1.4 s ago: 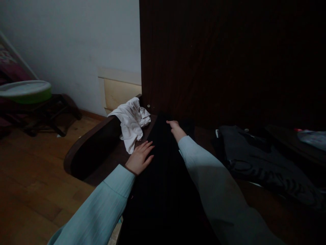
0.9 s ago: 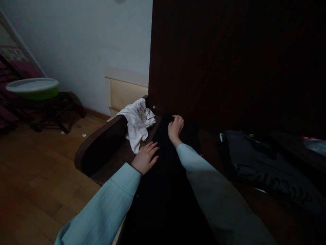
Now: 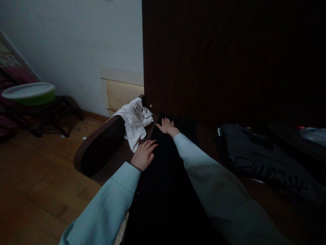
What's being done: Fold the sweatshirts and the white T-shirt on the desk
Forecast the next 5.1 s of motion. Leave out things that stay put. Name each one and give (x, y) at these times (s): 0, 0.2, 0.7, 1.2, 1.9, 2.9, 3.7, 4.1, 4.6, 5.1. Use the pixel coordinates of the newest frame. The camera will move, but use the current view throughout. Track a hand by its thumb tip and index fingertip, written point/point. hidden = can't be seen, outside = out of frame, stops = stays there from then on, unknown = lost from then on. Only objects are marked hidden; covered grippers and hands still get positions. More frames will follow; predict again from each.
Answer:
black pants with pink lettering: (165, 180) (165, 180) (168, 185) (168, 186) (168, 188) (170, 194) (170, 194) (169, 193) (169, 192) (169, 190)
left hand: (151, 154)/(158, 146) (151, 154)/(158, 146) (150, 151)/(157, 145) (149, 150)/(157, 145) (149, 150)/(157, 146) (132, 201)/(132, 194) (122, 197)/(123, 195) (121, 197)/(121, 194) (126, 197)/(120, 194) (124, 194)/(123, 182)
right hand: (157, 124)/(163, 120) (159, 129)/(163, 123) (175, 157)/(178, 153) (168, 162)/(174, 166) (165, 174)/(166, 174) (162, 196)/(164, 186) (163, 199)/(167, 192) (160, 202)/(166, 191) (159, 199)/(166, 188) (145, 243)/(148, 224)

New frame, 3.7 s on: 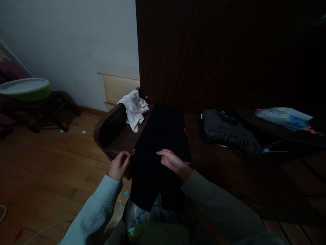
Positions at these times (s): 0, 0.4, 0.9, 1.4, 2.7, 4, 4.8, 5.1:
left hand: (130, 157)/(130, 157) (129, 157)/(128, 157) (132, 159)/(127, 158) (130, 157)/(128, 152) (132, 176)/(132, 176) (158, 191)/(161, 191) (150, 191)/(153, 197) (145, 188)/(146, 190)
right hand: (157, 154)/(160, 152) (155, 156)/(159, 152) (155, 155)/(159, 151) (146, 179)/(148, 174) (148, 211)/(149, 214) (170, 121)/(173, 125) (169, 125)/(168, 127) (167, 126)/(167, 129)

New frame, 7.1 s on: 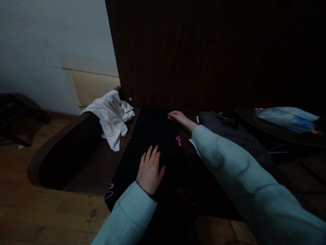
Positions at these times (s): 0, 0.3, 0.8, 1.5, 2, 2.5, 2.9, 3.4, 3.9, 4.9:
black pants with pink lettering: (153, 174) (154, 175) (155, 175) (156, 175) (155, 179) (158, 177) (164, 162) (169, 158) (172, 157) (171, 160)
left hand: (162, 166)/(161, 153) (159, 164)/(160, 158) (160, 163)/(162, 153) (159, 162)/(160, 152) (134, 147)/(131, 138) (148, 147)/(149, 138) (153, 132)/(153, 128) (159, 120)/(160, 117) (160, 118)/(160, 114) (169, 140)/(165, 130)
right hand: (168, 114)/(166, 116) (165, 136)/(164, 129) (163, 136)/(164, 129) (182, 131)/(180, 128) (179, 141)/(182, 138) (175, 149)/(169, 140) (179, 135)/(174, 127) (182, 122)/(177, 117) (181, 121)/(178, 115) (176, 146)/(174, 134)

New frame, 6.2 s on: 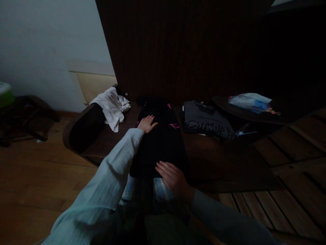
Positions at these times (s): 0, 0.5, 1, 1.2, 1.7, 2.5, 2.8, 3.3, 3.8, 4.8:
left hand: (157, 123)/(154, 117) (157, 125)/(157, 119) (157, 125)/(157, 119) (157, 125)/(157, 119) (146, 131)/(152, 125) (127, 165)/(136, 155) (128, 167)/(135, 156) (130, 167)/(133, 155) (131, 173)/(134, 158) (142, 177)/(150, 164)
right hand: (164, 177)/(155, 170) (156, 163)/(153, 156) (148, 154)/(150, 140) (148, 153)/(149, 140) (148, 153)/(148, 141) (148, 153)/(148, 141) (165, 148)/(163, 137) (191, 174)/(178, 160) (185, 176)/(179, 165) (164, 176)/(155, 163)

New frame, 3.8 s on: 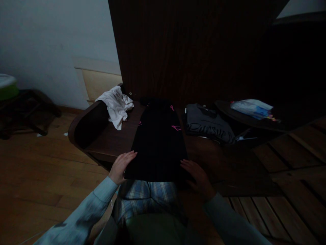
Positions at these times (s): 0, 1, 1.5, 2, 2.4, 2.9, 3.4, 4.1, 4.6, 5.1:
left hand: (133, 171)/(136, 156) (143, 175)/(152, 163) (149, 176)/(155, 161) (155, 171)/(162, 161) (167, 171)/(163, 158) (166, 147)/(161, 142) (166, 147)/(160, 140) (169, 154)/(164, 143) (131, 170)/(133, 165) (135, 166)/(135, 166)
right hand: (185, 177)/(180, 166) (165, 176)/(156, 162) (171, 167)/(163, 161) (180, 158)/(174, 153) (183, 158)/(177, 152) (185, 158)/(179, 152) (184, 158)/(179, 152) (182, 160)/(175, 154) (170, 180)/(161, 177) (171, 179)/(164, 177)

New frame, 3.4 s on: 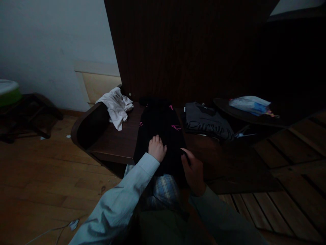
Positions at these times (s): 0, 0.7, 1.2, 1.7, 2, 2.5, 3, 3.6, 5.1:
black pants with pink lettering: (159, 137) (160, 137) (160, 137) (160, 137) (159, 139) (159, 139) (160, 140) (159, 141) (156, 151)
left hand: (166, 145)/(160, 139) (169, 152)/(164, 141) (133, 168)/(134, 164) (136, 165)/(136, 165) (132, 166)/(135, 167) unknown
right hand: (183, 155)/(178, 150) (181, 158)/(175, 152) (170, 177)/(162, 175) (171, 176)/(164, 174) (172, 175)/(165, 174) (165, 185)/(162, 183) (160, 175)/(157, 161) (162, 176)/(158, 163) (158, 128)/(157, 124)

